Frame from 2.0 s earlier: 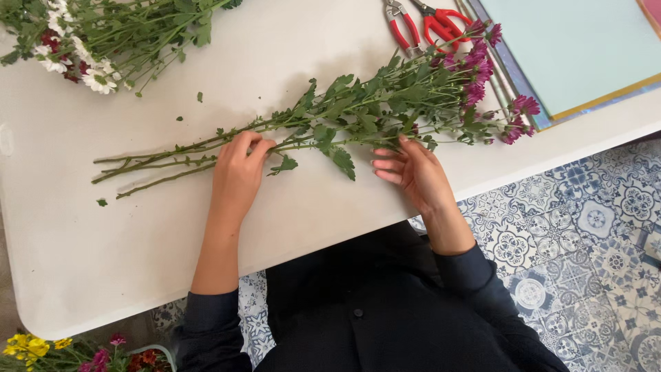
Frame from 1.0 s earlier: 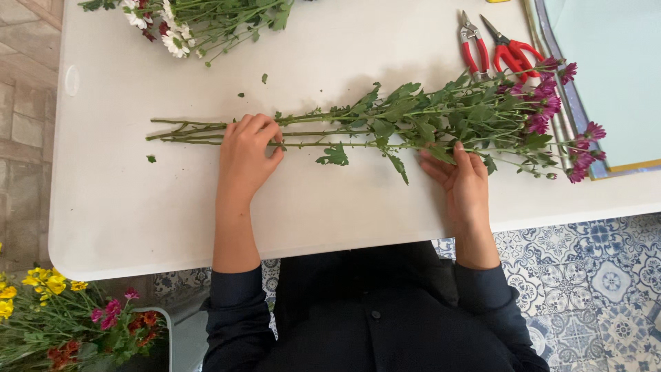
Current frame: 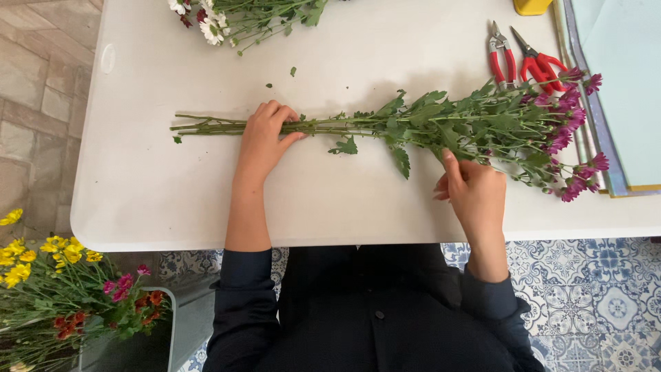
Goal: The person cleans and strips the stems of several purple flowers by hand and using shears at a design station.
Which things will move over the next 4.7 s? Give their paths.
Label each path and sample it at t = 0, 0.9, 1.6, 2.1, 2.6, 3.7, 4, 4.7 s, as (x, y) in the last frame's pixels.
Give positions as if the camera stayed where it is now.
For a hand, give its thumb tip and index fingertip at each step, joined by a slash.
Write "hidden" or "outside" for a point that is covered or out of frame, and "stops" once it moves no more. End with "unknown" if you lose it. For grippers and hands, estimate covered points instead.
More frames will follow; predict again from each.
bunch of purple flowers: (405, 124) (411, 128) (426, 135) outside hidden (336, 109) (326, 102) (336, 104)
left hand: (302, 136)/(296, 123) (308, 148)/(309, 127) (308, 154)/(316, 139) (387, 120)/(377, 68) (171, 68)/(183, 9) (174, 79)/(194, 97) (152, 82)/(168, 112) (193, 96)/(139, 125)
right hand: (444, 155)/(438, 189) (386, 141)/(377, 148) (471, 112)/(452, 110) unknown

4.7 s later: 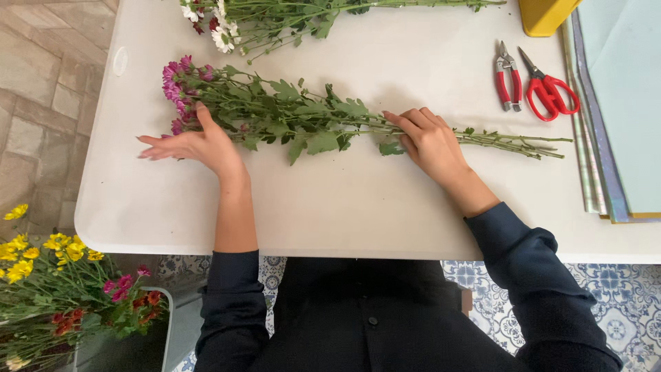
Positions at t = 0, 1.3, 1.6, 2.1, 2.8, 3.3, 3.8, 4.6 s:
red-handled spring pruning shears: (507, 76) (508, 70) (482, 66) (399, 83) (400, 98) (419, 98) (405, 108) (399, 119)
left hand: (200, 106)/(145, 134) (344, 135)/(340, 131) (359, 136)/(356, 134) (389, 133)/(374, 113) (391, 141)/(379, 134) (387, 138)/(392, 134) (369, 136)/(372, 132) (331, 118)/(332, 119)
right hand: (404, 133)/(389, 119) (502, 79)/(514, 80) (489, 63)/(483, 77) (396, 97)/(390, 68) (413, 60)/(394, 98) (435, 58)/(412, 95) (413, 74)/(383, 101) (409, 91)/(373, 101)

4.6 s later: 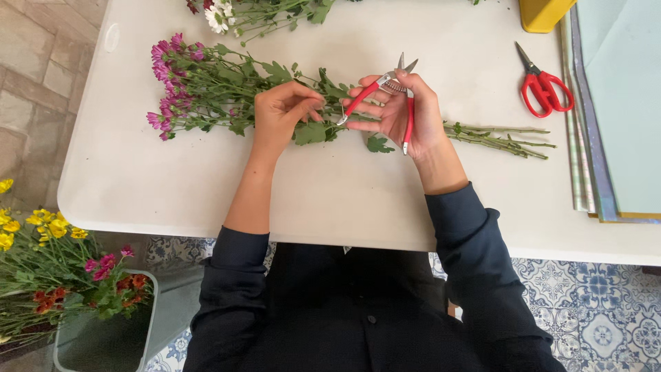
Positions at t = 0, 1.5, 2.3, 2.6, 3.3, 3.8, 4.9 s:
single purple flower stem: hidden (350, 124) (322, 117) (286, 105) (333, 120) (314, 117) (269, 76)
red-handled spring pruning shears: (388, 101) (359, 121) (369, 122) (363, 124) (389, 124) (399, 122) (418, 93)
left hand: (320, 97)/(320, 98) (251, 125)/(254, 125) (239, 98)/(241, 93) (227, 94)/(223, 82) (188, 89)/(232, 85) (175, 103)/(223, 83) (237, 52)/(231, 34)
right hand: (399, 72)/(363, 83) (373, 125)/(368, 118) (352, 130)/(351, 124) (347, 135)/(347, 125) (370, 131)/(372, 132) (374, 131)/(375, 128) (395, 103)/(393, 110)

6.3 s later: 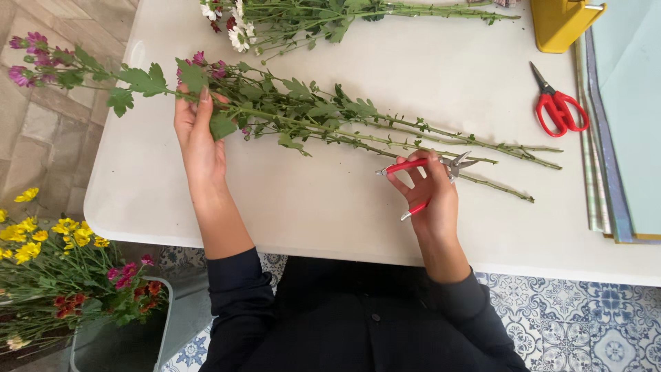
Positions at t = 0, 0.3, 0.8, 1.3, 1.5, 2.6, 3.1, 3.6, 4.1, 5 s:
single purple flower stem: (258, 113) (257, 114) (268, 119) (280, 122) (264, 118) (232, 89) (232, 87) (234, 89) (245, 103) (247, 104)
red-handled spring pruning shears: (429, 178) (431, 179) (430, 182) (424, 187) (416, 197) (400, 158) (392, 162) (394, 166) (408, 170) (442, 179)
left hand: (203, 94)/(199, 83) (207, 97)/(204, 87) (238, 144)/(254, 137) (330, 145)/(287, 118) (323, 138)/(279, 113) (312, 122)/(265, 93) (313, 122)/(265, 94) (317, 127)/(268, 98) (331, 135)/(289, 111) (346, 140)/(303, 113)
right hand: (432, 155)/(417, 155) (433, 160)/(423, 157) (432, 166)/(426, 163) (423, 171)/(417, 169) (419, 180)/(406, 176) (383, 175)/(405, 152) (373, 173)/(397, 159) (379, 174)/(402, 166) (394, 175)/(416, 172) (419, 189)/(444, 173)

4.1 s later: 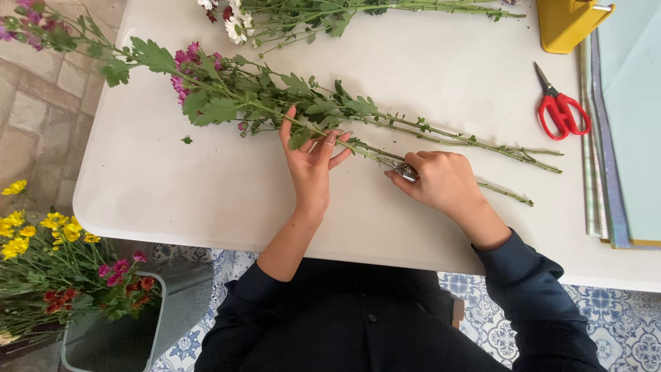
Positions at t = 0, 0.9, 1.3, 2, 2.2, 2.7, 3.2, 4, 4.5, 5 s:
single purple flower stem: (243, 99) (245, 101) (241, 103) (236, 103) (238, 101) (235, 100) (232, 100) (236, 100) (237, 99) (256, 85)
red-handled spring pruning shears: (409, 172) (444, 181) (439, 188) (430, 192) (425, 191) (460, 185) (443, 192) (432, 192) (441, 190) (435, 194)
left hand: (332, 135)/(289, 109) (347, 141)/(303, 110) (347, 144)/(304, 112) (346, 145)/(305, 115) (347, 145)/(307, 114) (341, 139)/(297, 109) (343, 143)/(298, 111) (343, 142)/(300, 110) (340, 138)/(297, 109) (339, 136)/(297, 108)
right hand: (395, 175)/(418, 174) (421, 191)/(446, 175) (421, 195)/(447, 185) (419, 199)/(446, 197) (419, 199)/(444, 199) (439, 196)/(467, 190) (423, 205)/(456, 202) (421, 202)/(446, 197) (425, 197)/(450, 185) (419, 207)/(444, 185)

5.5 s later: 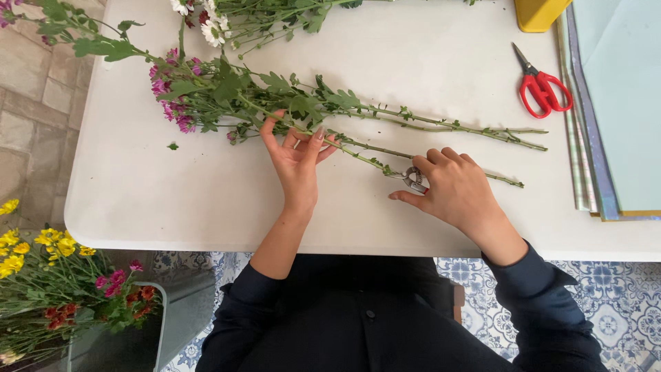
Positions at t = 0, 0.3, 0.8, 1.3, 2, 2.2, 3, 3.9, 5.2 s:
single purple flower stem: (225, 88) (223, 88) (222, 91) (222, 86) (223, 88) (221, 92) (215, 95) (217, 93) (213, 102)
red-handled spring pruning shears: (415, 179) (413, 178) (412, 179) (416, 177) (405, 175) (403, 174) (398, 170) (404, 166) (402, 166)
right hand: (398, 195)/(420, 172) (396, 190)/(418, 172) (396, 188)/(418, 179) (397, 188)/(423, 181) (386, 190)/(408, 173) (385, 186)/(406, 170) (382, 181)/(406, 168) (388, 181)/(416, 168) (379, 177)/(408, 158)

